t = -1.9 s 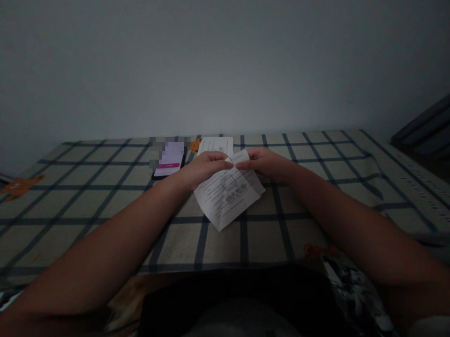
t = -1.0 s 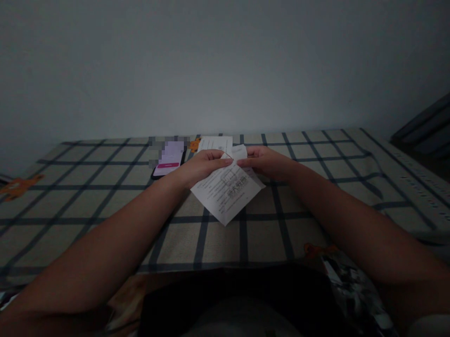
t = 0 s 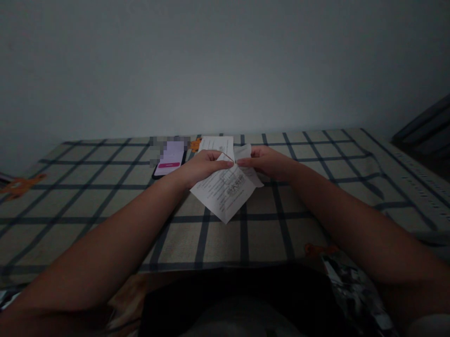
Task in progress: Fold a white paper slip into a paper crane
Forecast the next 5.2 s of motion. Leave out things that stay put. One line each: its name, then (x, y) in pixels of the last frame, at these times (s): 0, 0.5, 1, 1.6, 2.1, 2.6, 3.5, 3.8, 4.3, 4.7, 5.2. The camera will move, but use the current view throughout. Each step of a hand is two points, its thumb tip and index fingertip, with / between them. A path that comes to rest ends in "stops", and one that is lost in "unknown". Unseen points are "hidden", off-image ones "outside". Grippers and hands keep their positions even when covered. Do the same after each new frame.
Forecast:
white printed paper slip: (226, 188) (227, 194) (228, 194) (227, 194) (226, 188) (227, 190) (226, 193) (226, 189) (225, 172) (228, 163) (227, 169)
left hand: (235, 167)/(232, 168) (237, 175)/(236, 172) (237, 177)/(237, 175) (238, 176)/(237, 175) (236, 172)/(235, 170) (237, 174)/(237, 172) (236, 177)/(235, 177) (237, 173)/(234, 172) (213, 129)/(232, 147) (218, 135)/(236, 148) (236, 165)/(237, 156)
right hand: (236, 166)/(232, 163) (234, 172)/(233, 171) (234, 173)/(233, 172) (234, 174)/(233, 174) (237, 173)/(236, 173) (235, 174)/(234, 174) (234, 174)/(231, 174) (237, 173)/(233, 171) (239, 161)/(234, 160) (240, 154)/(235, 150) (238, 160)/(232, 155)

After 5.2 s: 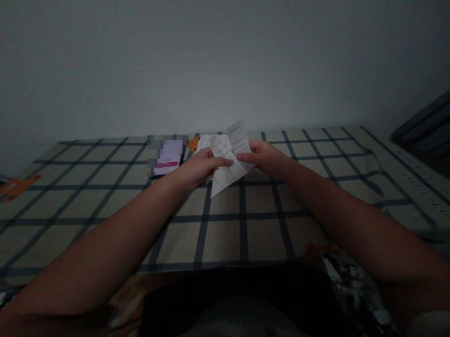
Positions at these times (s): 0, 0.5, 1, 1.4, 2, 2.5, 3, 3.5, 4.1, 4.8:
left hand: (234, 164)/(236, 155) (227, 148)/(235, 142) (236, 166)/(236, 158) (235, 166)/(236, 157) (236, 164)/(233, 160) (236, 165)/(235, 161) (234, 158)/(233, 163) (236, 167)/(236, 163) (236, 169)/(234, 160) (236, 165)/(235, 158)

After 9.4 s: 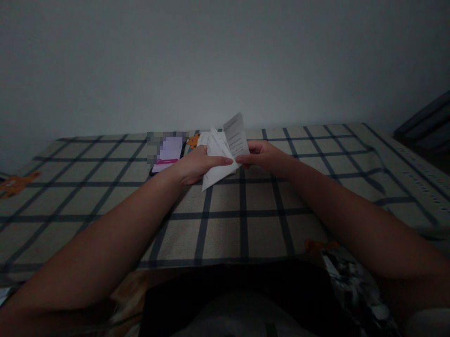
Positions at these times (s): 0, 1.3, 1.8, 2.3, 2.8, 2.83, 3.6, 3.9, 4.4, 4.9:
left hand: (233, 163)/(232, 153) (235, 152)/(233, 152) (236, 157)/(233, 156) (237, 156)/(230, 159) (236, 155)/(234, 141) (235, 156)/(233, 141) (230, 151)/(232, 150) (229, 158)/(231, 148) (232, 158)/(233, 151) (231, 164)/(234, 152)
right hand: (234, 162)/(231, 157) (237, 153)/(238, 154) (235, 153)/(237, 154) (233, 154)/(238, 156) (235, 158)/(237, 156) (235, 158)/(237, 156) (238, 153)/(239, 151) (237, 153)/(238, 155) (239, 152)/(241, 156) (237, 157)/(237, 160)

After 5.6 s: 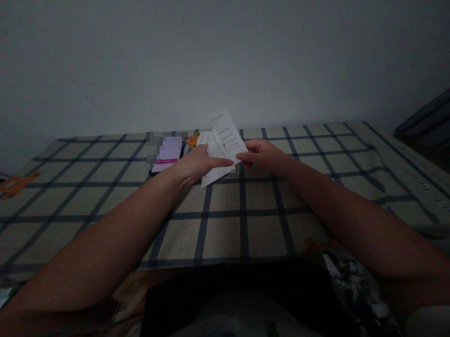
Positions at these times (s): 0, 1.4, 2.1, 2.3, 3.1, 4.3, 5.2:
white printed paper slip: (217, 162) (214, 158) (218, 158) (217, 157) (220, 158) (226, 150) (222, 147)
narrow printed paper strip: hidden (261, 166) (249, 145) (251, 137) (247, 133) stops
left hand: (234, 165)/(234, 151) (232, 158)/(229, 146) (227, 151)/(229, 143) (226, 150)/(228, 143) (229, 147)/(231, 141) (235, 153)/(231, 133) (223, 151)/(223, 130)
right hand: (237, 158)/(236, 161) (239, 155)/(239, 153) (258, 148)/(266, 154) (261, 142)/(265, 147) (233, 153)/(235, 158) (235, 151)/(245, 157) (243, 163)/(226, 152)

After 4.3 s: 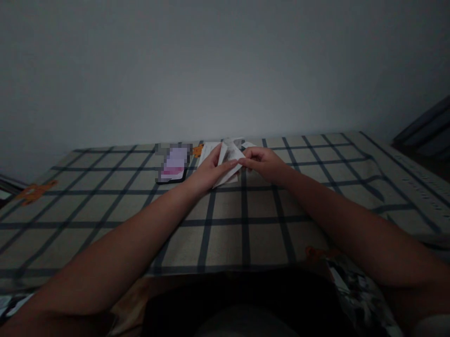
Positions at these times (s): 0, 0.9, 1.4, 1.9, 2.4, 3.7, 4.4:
white printed paper slip: (229, 161) (225, 158) (227, 151) (232, 155) (234, 161) (230, 165) (230, 165)
left hand: (237, 164)/(234, 145) (226, 161)/(226, 142) (227, 158)/(230, 141) (238, 166)/(231, 142) (233, 161)/(230, 147) (236, 162)/(233, 156) (236, 163)/(232, 155)
right hand: (237, 162)/(247, 167) (245, 173)/(229, 162) (236, 166)/(235, 168) (241, 153)/(249, 162) (242, 153)/(247, 159) (239, 158)/(246, 167) (241, 156)/(245, 165)

